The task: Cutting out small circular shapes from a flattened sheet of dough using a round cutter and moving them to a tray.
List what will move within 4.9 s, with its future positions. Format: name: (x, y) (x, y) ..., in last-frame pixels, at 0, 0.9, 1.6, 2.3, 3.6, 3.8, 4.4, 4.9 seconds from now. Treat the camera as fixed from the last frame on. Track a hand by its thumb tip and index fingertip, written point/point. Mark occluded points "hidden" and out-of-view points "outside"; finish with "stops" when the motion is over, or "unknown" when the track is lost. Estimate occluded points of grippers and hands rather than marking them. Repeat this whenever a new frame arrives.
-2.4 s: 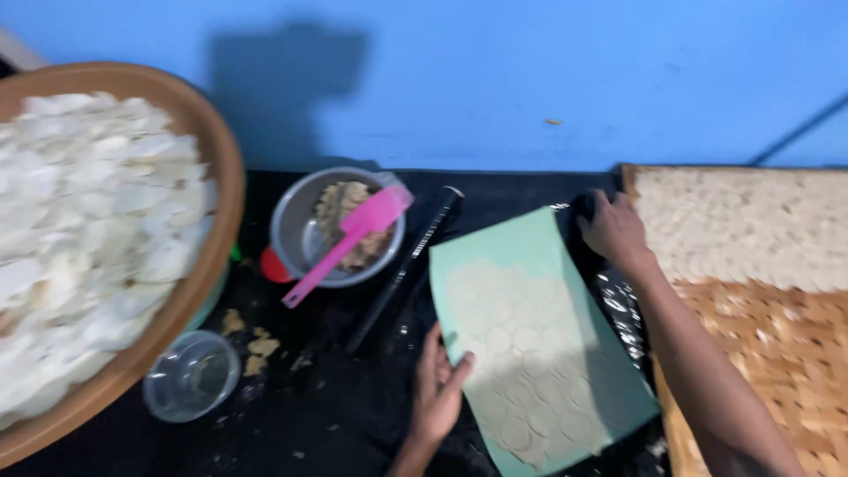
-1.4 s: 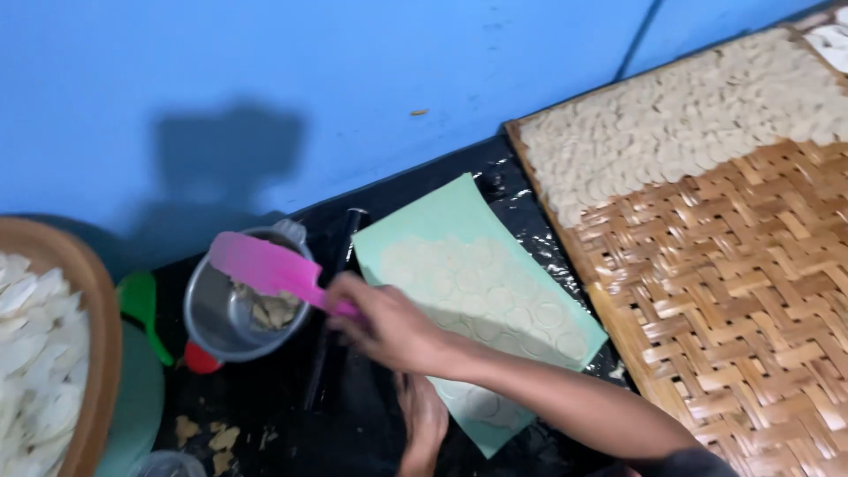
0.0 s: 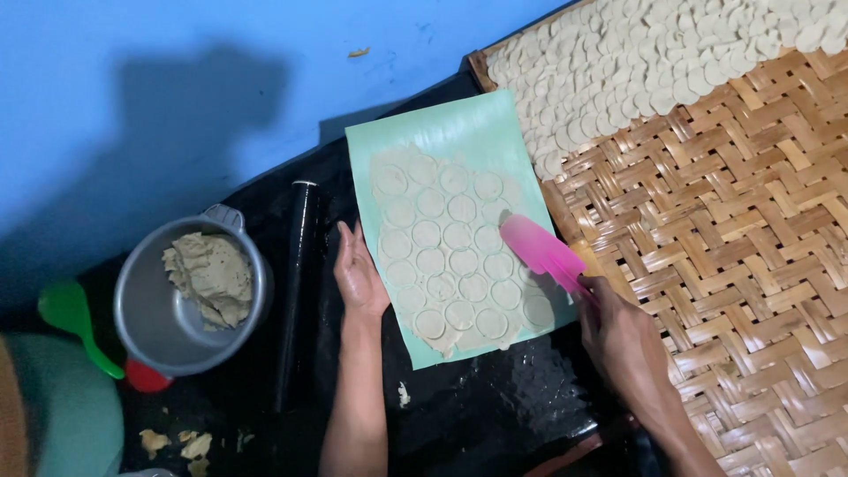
pink spatula: (550, 257) (543, 258) (613, 201) (633, 189) (568, 254) (584, 243) (622, 177) (625, 186)
small dough circle: (489, 238) (491, 238) (566, 163) (565, 164) hidden hidden hidden hidden
small dough circle: hidden hidden (522, 236) (522, 236) (520, 226) (537, 213) (579, 147) hidden
right hand: (578, 298)/(585, 280) (568, 299)/(576, 287) (630, 240)/(631, 240) (647, 236)/(657, 219) (598, 299)/(597, 290) (612, 287)/(607, 283) (640, 216)/(640, 212) (637, 238)/(649, 215)

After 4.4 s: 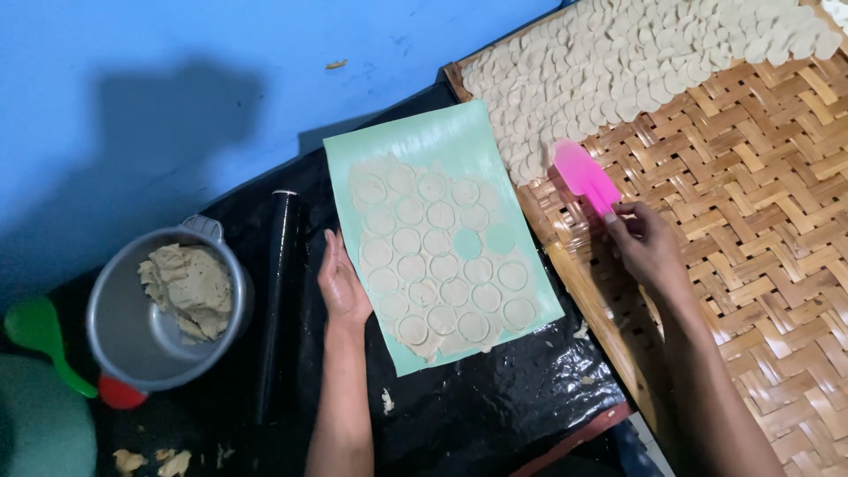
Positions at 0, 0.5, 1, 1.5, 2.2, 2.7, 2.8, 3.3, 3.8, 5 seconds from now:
pink spatula: (591, 182) (593, 190) (536, 228) (523, 234) (604, 177) (619, 171) (612, 175) (499, 227) (492, 227) (614, 170)
small dough circle: (474, 217) (474, 217) (474, 217) (475, 216) (563, 144) (561, 152) hidden hidden hidden hidden
small dough circle: (440, 215) (440, 215) (440, 215) (440, 215) (440, 215) (440, 215) (440, 215) (440, 215) (441, 215) (574, 138)
right hand: (609, 217)/(610, 214) (607, 238)/(616, 215) (559, 266)/(567, 250) (547, 266)/(554, 252) (620, 213)/(630, 208) (634, 216)/(644, 200) (621, 226)/(631, 209) (524, 264)/(531, 246) (515, 262)/(524, 245) (629, 208)/(635, 207)

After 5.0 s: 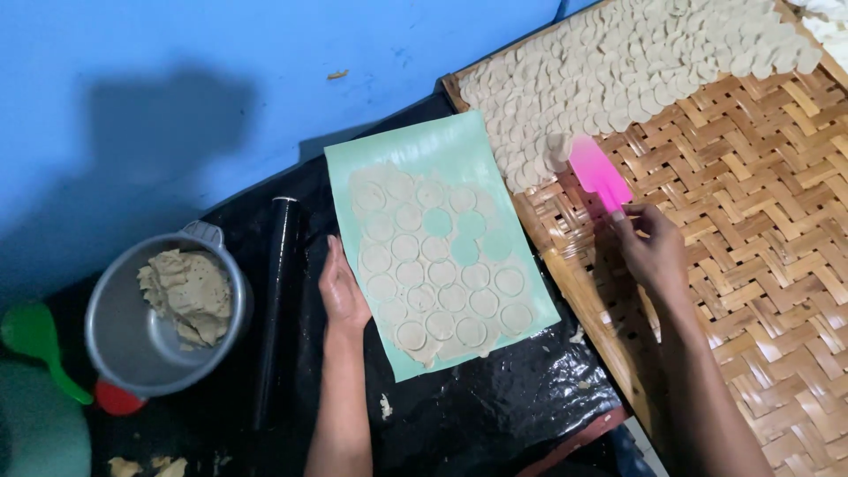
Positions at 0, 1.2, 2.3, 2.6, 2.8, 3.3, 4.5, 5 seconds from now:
pink spatula: (603, 178) (482, 244) (493, 232) (592, 190) (615, 172) (627, 166) (500, 221) (616, 173)
small dough circle: (436, 248) (436, 248) (449, 208) (562, 157) (586, 138) hidden hidden hidden
small dough circle: (462, 199) (462, 199) (462, 199) (462, 199) (462, 199) (462, 199) (453, 201) (587, 141)
right hand: (618, 214)/(624, 213) (510, 280)/(517, 260) (525, 272)/(517, 269) (608, 232)/(611, 225) (628, 209)/(638, 202) (636, 213)/(649, 199) (528, 255)/(533, 241) (628, 213)/(636, 209)

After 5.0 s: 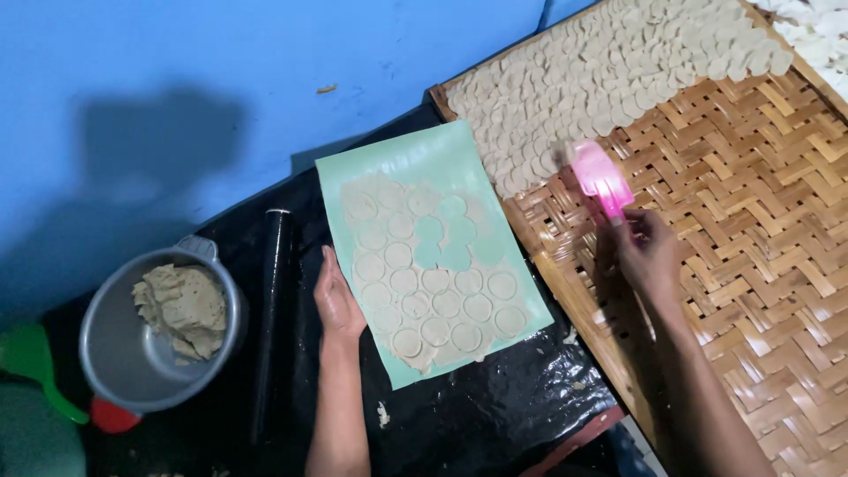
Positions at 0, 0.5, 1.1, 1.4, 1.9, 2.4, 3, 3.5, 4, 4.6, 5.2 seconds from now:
pink spatula: (603, 180) (614, 174) (535, 217) (474, 238) (453, 235) (443, 237) (477, 224) (637, 202) (628, 164) (610, 207) (539, 242)
green mat with dough sheet: (428, 253) (430, 256) (433, 252) (427, 251) (424, 254) (424, 254) (429, 250) (473, 249) (484, 248) (483, 251) (480, 260)
small dough circle: (400, 225) (400, 225) (400, 225) (400, 225) (400, 225) (402, 224) (432, 206) (609, 168) (594, 132) (594, 141) hidden
left hand: (323, 249)/(353, 227) (323, 250)/(353, 229) (325, 250)/(354, 228) (322, 251)/(352, 228) (323, 251)/(353, 229) (322, 251)/(353, 229) (331, 250)/(355, 232) (375, 236)/(399, 221) (388, 228)/(412, 215) (386, 233)/(411, 219) (390, 238)/(412, 220)
right hand: (617, 218)/(624, 214) (625, 208)/(634, 203) (559, 255)/(567, 236) (505, 275)/(509, 257) (485, 271)/(486, 255) (470, 268)/(478, 253) (510, 262)/(509, 254) (650, 242)/(656, 237) (638, 199)/(648, 195) (622, 250)/(633, 234) (552, 286)/(563, 269)

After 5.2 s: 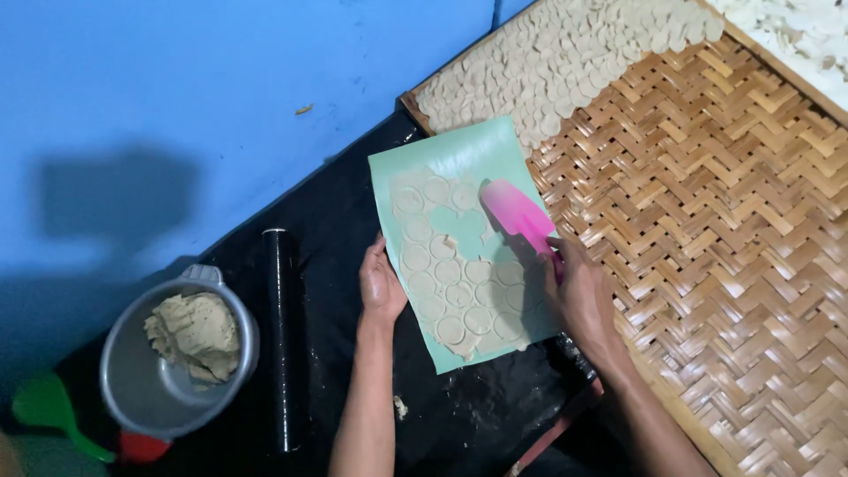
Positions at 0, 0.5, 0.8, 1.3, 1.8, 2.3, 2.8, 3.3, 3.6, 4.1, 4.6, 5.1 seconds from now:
pink spatula: (523, 219) (514, 219) (502, 216) (549, 186) (605, 134) (621, 131) (496, 223) (473, 227) (470, 229) (464, 235) (597, 157) (611, 139)
green mat with dough sheet: (470, 246) (475, 252) (473, 250) (480, 248) (478, 246) (475, 241) (478, 246) (476, 243) (479, 245) (478, 246) (486, 251) (494, 250)
small dough circle: (465, 196) (465, 196) (467, 197) (517, 157) (574, 108) hidden hidden hidden hidden hidden hidden hidden
small dough circle: (417, 229) (417, 229) (417, 229) (417, 229) (417, 229) (417, 229) (417, 229) (417, 229) (420, 225) (416, 224) (570, 127) (574, 113)
right hand: (543, 258)/(551, 241) (537, 252)/(542, 239) (529, 250)/(534, 239) (573, 229)/(569, 219) (621, 167)/(627, 160) (637, 172)/(647, 156) (531, 257)/(532, 237) (508, 260)/(509, 243) (506, 262)/(505, 245) (499, 265)/(499, 254) (610, 197)/(617, 191) (624, 170)/(631, 163)

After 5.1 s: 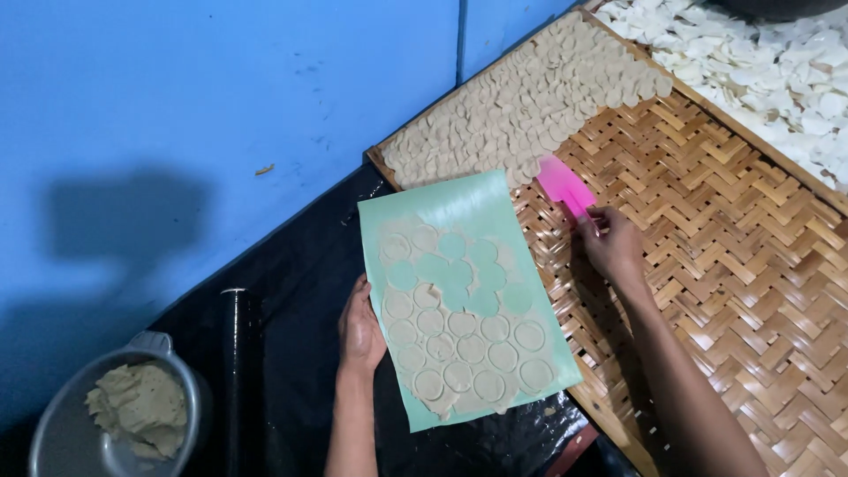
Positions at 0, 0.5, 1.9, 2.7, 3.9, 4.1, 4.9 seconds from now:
pink spatula: (570, 189) (556, 204) (463, 253) (519, 225) (447, 251) (441, 251) (527, 216)
small dough circle: (424, 238) (424, 238) (421, 233) (524, 168) (524, 168) (524, 168) hidden
small dough circle: (395, 246) (395, 246) (395, 246) (395, 246) (395, 246) (388, 246) (487, 192)
right hand: (583, 218)/(590, 212) (570, 247)/(578, 232) (495, 287)/(492, 282) (535, 267)/(543, 256) (476, 288)/(479, 269) (468, 284)/(473, 268) (551, 260)/(547, 258)

